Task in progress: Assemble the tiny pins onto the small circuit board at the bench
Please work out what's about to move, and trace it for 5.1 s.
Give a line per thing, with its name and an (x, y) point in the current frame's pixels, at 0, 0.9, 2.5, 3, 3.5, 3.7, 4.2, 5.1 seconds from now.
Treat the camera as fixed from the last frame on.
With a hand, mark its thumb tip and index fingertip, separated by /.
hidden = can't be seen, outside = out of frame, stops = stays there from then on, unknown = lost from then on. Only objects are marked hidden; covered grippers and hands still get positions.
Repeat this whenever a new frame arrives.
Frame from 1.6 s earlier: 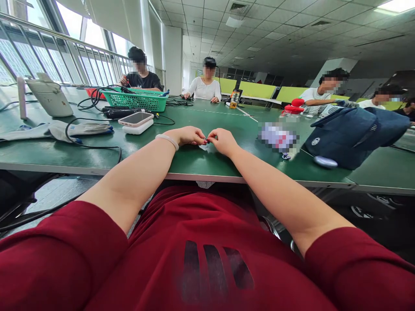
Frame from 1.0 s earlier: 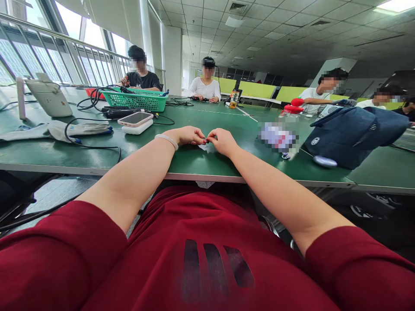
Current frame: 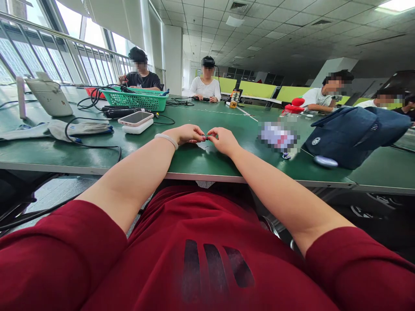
tiny metal pin: hidden hidden hidden hidden hidden hidden (206, 146) (210, 135)
left hand: (206, 142)/(204, 137) (208, 141)/(206, 139) (156, 131)/(151, 123) (160, 130)/(156, 123) unknown
right hand: (208, 138)/(207, 136) (204, 141)/(208, 141) (207, 138)/(209, 142) (207, 141)/(207, 141) (206, 147)/(208, 142) (205, 147)/(208, 143) (207, 145)/(208, 146) (212, 138)/(208, 138)

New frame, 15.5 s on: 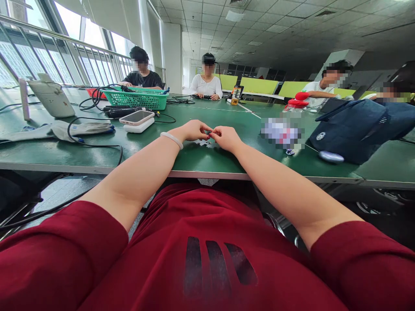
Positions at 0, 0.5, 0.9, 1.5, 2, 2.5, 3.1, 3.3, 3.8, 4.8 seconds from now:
left hand: (207, 139)/(212, 133) (207, 139)/(212, 134) (208, 139)/(211, 135) (207, 140)/(210, 135) (207, 140)/(210, 136) (208, 140)/(208, 138) stops

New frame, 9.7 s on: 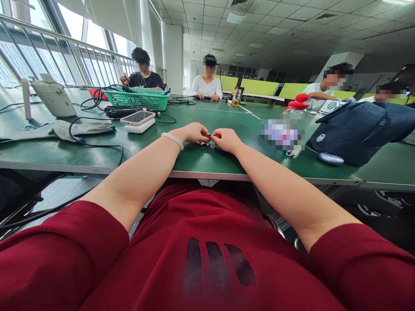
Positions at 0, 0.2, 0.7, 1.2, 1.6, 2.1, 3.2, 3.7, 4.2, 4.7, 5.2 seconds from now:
left hand: (209, 143)/(206, 142) (209, 142)/(206, 143) (209, 143)/(206, 143) (209, 143)/(206, 143) (209, 143)/(206, 143) (208, 143)/(206, 142) (209, 141)/(206, 141) (205, 139)/(210, 134) (209, 143)/(210, 138) stops

